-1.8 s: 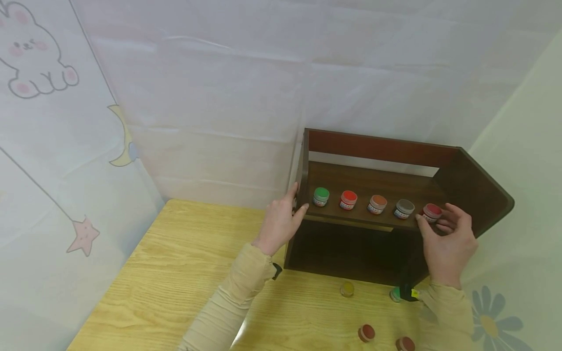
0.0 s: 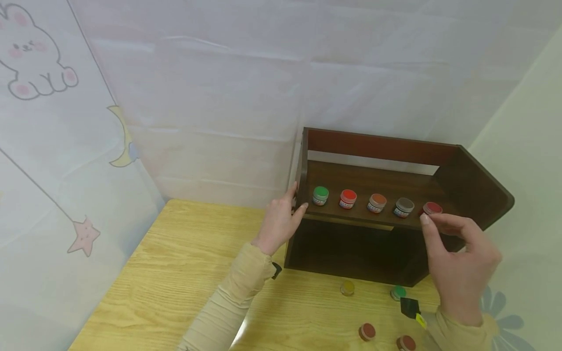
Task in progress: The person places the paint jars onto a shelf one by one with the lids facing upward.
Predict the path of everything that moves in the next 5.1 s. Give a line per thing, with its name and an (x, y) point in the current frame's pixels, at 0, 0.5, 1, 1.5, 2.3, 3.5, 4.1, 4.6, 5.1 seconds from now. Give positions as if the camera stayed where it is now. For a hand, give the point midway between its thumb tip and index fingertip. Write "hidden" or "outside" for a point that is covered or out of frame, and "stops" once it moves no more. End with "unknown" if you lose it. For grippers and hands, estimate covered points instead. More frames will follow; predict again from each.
yellow-lidded paint jar: (348, 288) (348, 288) (348, 288) (348, 288) (348, 288) (348, 288) (346, 286) (340, 286) (334, 288)
right hand: (436, 216) (419, 225) (399, 235) (388, 241) (371, 252) (355, 279) (349, 283) (341, 289) (335, 293)

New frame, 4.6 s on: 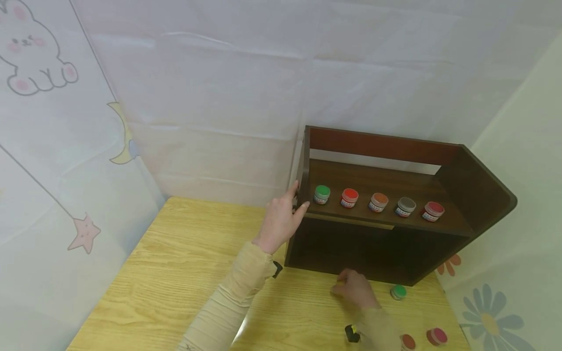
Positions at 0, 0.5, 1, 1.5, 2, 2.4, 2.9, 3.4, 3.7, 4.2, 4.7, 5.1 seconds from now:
yellow-lidded paint jar: (341, 286) (335, 287) (334, 287) (334, 289) (334, 289) (334, 289) (335, 287) (334, 280) (333, 275) (335, 269) (332, 262) (331, 255)
right hand: (342, 288) (336, 292) (336, 294) (335, 294) (334, 294) (335, 295) (336, 290) (334, 280) (333, 274) (336, 268) (335, 263) (334, 255)

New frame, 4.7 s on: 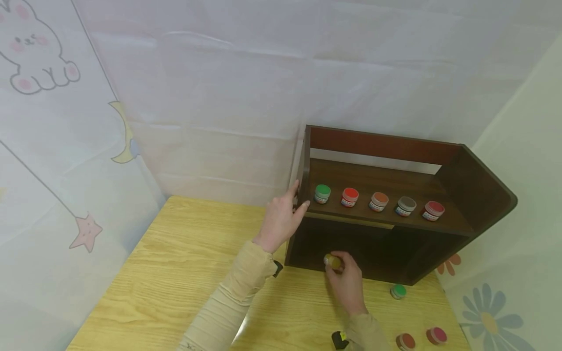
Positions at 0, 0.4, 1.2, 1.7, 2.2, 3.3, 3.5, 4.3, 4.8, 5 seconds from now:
yellow-lidded paint jar: (333, 261) (332, 254) (330, 244) (326, 239) (320, 236) (311, 246) (310, 250) (307, 254) stops
right hand: (335, 262) (334, 255) (331, 244) (328, 239) (322, 234) (313, 245) (312, 249) (309, 254) stops

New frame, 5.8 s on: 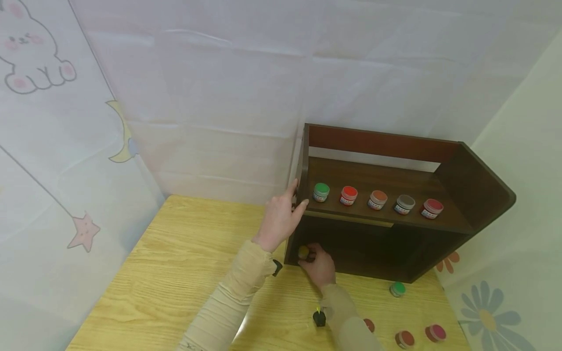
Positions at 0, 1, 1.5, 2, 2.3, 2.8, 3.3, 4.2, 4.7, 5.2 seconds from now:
right hand: (309, 255) (312, 246) (316, 242) (321, 237) (328, 235) (342, 237) (355, 240) (361, 263) (366, 279) (365, 300)

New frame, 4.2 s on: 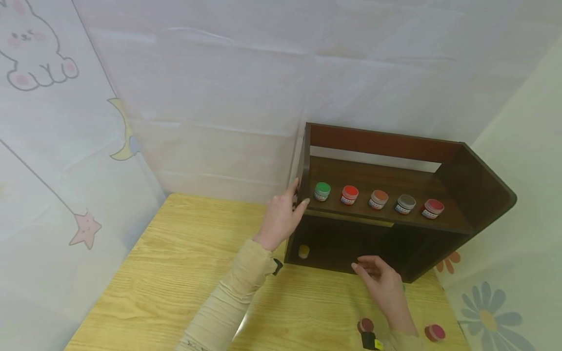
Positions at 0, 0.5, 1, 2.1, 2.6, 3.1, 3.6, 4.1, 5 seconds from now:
dark red paint jar: (365, 326) (365, 326) (365, 326) (365, 324) (364, 311) (360, 300) (354, 284) (350, 271) (347, 258)
right hand: (361, 262) (366, 278) (365, 299) (365, 328) (366, 314) (362, 300) (357, 284) (353, 271) (351, 259)

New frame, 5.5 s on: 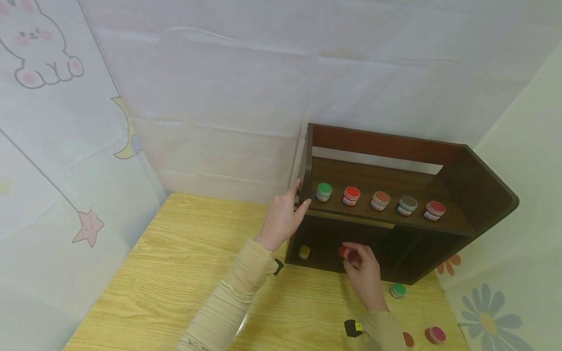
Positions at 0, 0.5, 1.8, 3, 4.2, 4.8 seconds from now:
dark red paint jar: (347, 253) (348, 246) (337, 247) (328, 253) stops
right hand: (350, 254) (350, 246) (337, 246) (328, 253) (329, 256) (333, 254)

